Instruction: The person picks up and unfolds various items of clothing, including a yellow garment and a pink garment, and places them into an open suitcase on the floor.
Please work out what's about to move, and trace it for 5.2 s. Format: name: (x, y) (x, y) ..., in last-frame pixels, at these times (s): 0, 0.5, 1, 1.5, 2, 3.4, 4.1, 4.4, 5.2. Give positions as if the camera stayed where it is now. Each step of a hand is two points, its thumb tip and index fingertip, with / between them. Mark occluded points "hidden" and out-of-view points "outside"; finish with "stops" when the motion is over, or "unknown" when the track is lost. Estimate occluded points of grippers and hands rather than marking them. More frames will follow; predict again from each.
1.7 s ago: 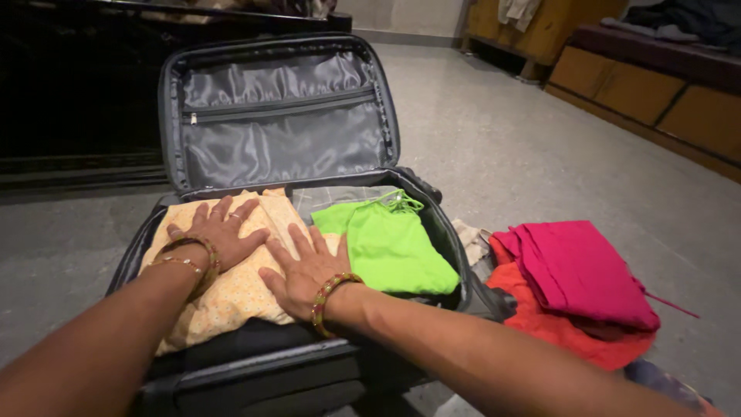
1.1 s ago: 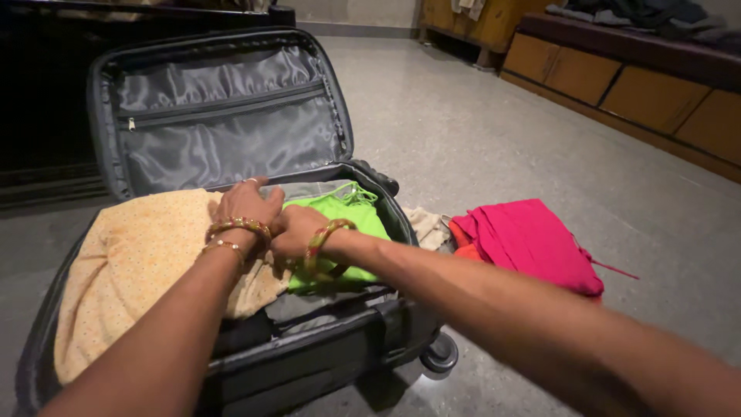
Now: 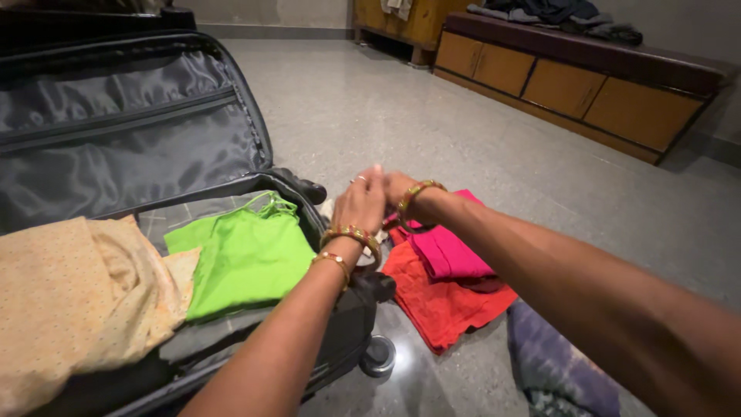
pink garment: (452, 246) (461, 216) (464, 224) (477, 208) (414, 161) (227, 276) (101, 192) (68, 216) (140, 282)
left hand: (375, 170)/(374, 175) (408, 192)/(402, 202) (405, 203)/(399, 219) (402, 208)/(394, 221) (390, 193)/(395, 214) (125, 188)/(145, 185) (20, 138)/(46, 117) outside (99, 157)/(132, 161)
right hand: (362, 191)/(358, 198) (427, 269)/(418, 244) (439, 284)/(426, 265) (447, 228)/(446, 227) (418, 134)/(419, 133) (106, 241)/(167, 200) (141, 64)/(154, 89) (211, 108)/(217, 121) (113, 169)/(143, 174)

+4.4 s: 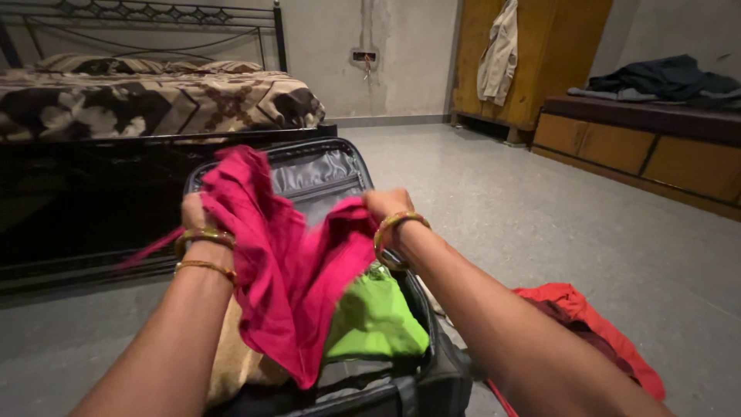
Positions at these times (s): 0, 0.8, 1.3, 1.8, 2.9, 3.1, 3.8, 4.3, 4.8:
pink garment: (284, 266) (318, 315) (320, 310) (320, 302) (325, 317) (323, 318) (291, 289) (288, 304) (336, 193)
left hand: (201, 181)/(219, 164) (288, 227)/(305, 230) (283, 227)/(284, 223) (269, 220)/(272, 222) (283, 230)/(287, 233) (281, 229)/(273, 234) (185, 196)/(189, 192) (285, 165)/(282, 178) (265, 168)/(270, 153)
right hand: (365, 197)/(366, 205) (302, 236)/(317, 240) (313, 227)/(317, 229) (339, 215)/(327, 198) (299, 240)/(299, 230) (304, 238)/(300, 229) (341, 383)/(339, 384) (286, 241)/(275, 253) (305, 186)/(294, 196)

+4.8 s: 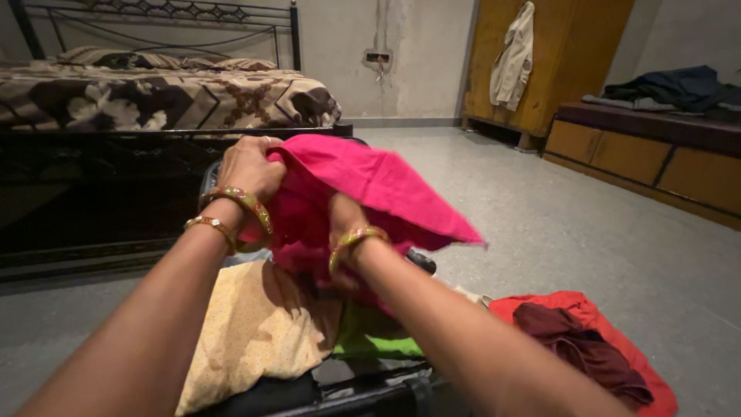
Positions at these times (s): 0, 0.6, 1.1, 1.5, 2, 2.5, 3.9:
pink garment: (347, 191) (336, 201) (333, 241) (339, 237) (311, 248) (308, 242) (314, 249)
left hand: (279, 165)/(284, 151) (255, 131)/(246, 119) (303, 166)/(305, 158) (328, 173)/(341, 169) (299, 145)/(305, 145) (237, 186)/(228, 189) (308, 158)/(319, 157)
right hand: (317, 183)/(306, 193) (382, 205)/(377, 211) (334, 184)/(321, 190) (367, 182)/(363, 180) (336, 212)/(342, 201) (427, 144)/(422, 152) (396, 170)/(401, 175)

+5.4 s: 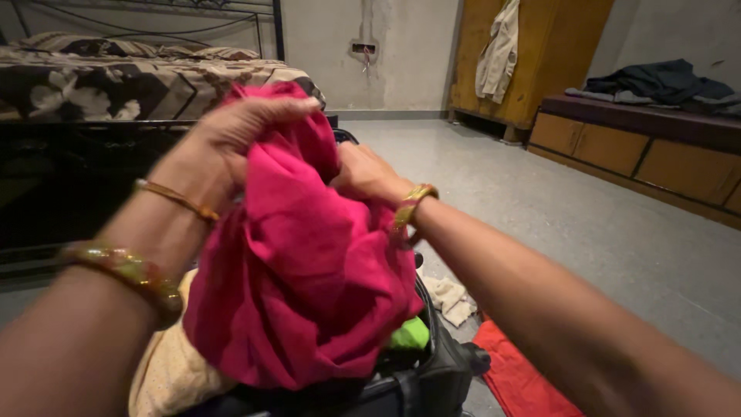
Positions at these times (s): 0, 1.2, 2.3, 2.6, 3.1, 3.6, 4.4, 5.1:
pink garment: (301, 255) (274, 270) (286, 289) (277, 233) (280, 288) (272, 284) (275, 263) (284, 272)
left hand: (309, 102)/(302, 100) (245, 154)/(262, 154) (231, 216)/(250, 220) (174, 125)/(186, 106) (249, 221)/(277, 231) (217, 185)/(227, 179) (212, 188)/(228, 188) (274, 153)/(282, 149)
right hand: (326, 183)/(331, 169) (270, 201)/(278, 204) (314, 176)/(301, 181) (348, 248)/(356, 241) (339, 119)/(317, 142) (305, 230)/(313, 242) (338, 108)/(334, 110) (344, 59)/(311, 82)

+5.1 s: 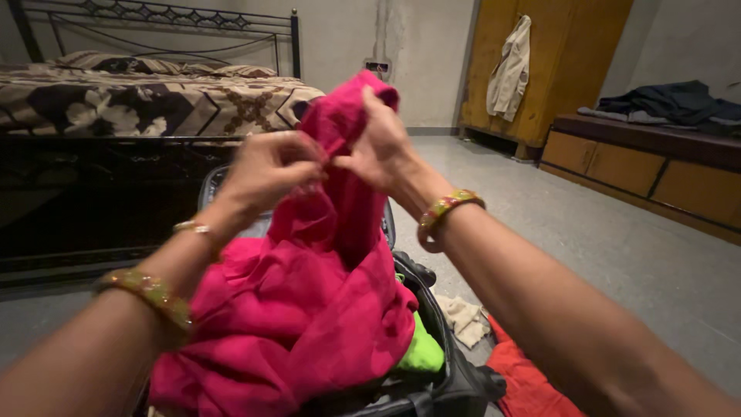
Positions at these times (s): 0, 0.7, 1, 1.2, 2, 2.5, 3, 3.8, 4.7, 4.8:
pink garment: (307, 284) (279, 279) (294, 299) (295, 275) (285, 303) (280, 308) (286, 318) (267, 317) (268, 311) (271, 309)
left hand: (302, 170)/(310, 165) (207, 248)/(201, 246) (267, 274)/(263, 271) (266, 187)/(264, 203) (270, 222)/(249, 221) (194, 233)/(221, 222) (275, 226)/(270, 234) (260, 190)/(258, 222) (276, 195)/(258, 187) (275, 199)/(272, 184)
right hand: (371, 82)/(338, 103) (363, 221)/(383, 215) (381, 214)/(378, 222) (403, 141)/(386, 157) (332, 170)/(327, 169) (288, 265)/(285, 248) (278, 274)/(277, 263) (279, 250)/(268, 244) (281, 209)/(288, 169) (282, 212)/(277, 185)

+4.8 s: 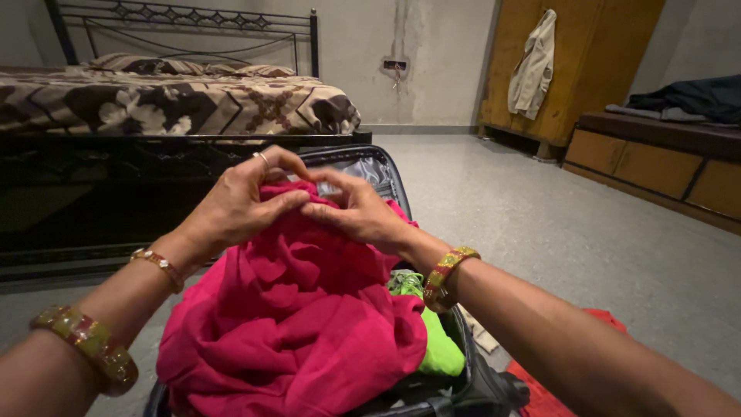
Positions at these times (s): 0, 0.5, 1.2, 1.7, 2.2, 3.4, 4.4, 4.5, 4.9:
pink garment: (296, 307) (297, 305) (293, 306) (280, 286) (271, 269) outside outside outside outside
left hand: (301, 197)/(299, 182) (291, 218)/(300, 193) (287, 221)/(294, 196) (206, 125)/(184, 120) (87, 142)/(84, 128) outside outside outside outside
right hand: (308, 210)/(302, 183) (302, 215)/(295, 204) (303, 212)/(296, 202) (286, 206)/(287, 197) (354, 224)/(358, 195) (38, 127)/(18, 110) (88, 283)/(57, 250) (58, 333)/(21, 303) (122, 284)/(110, 273)

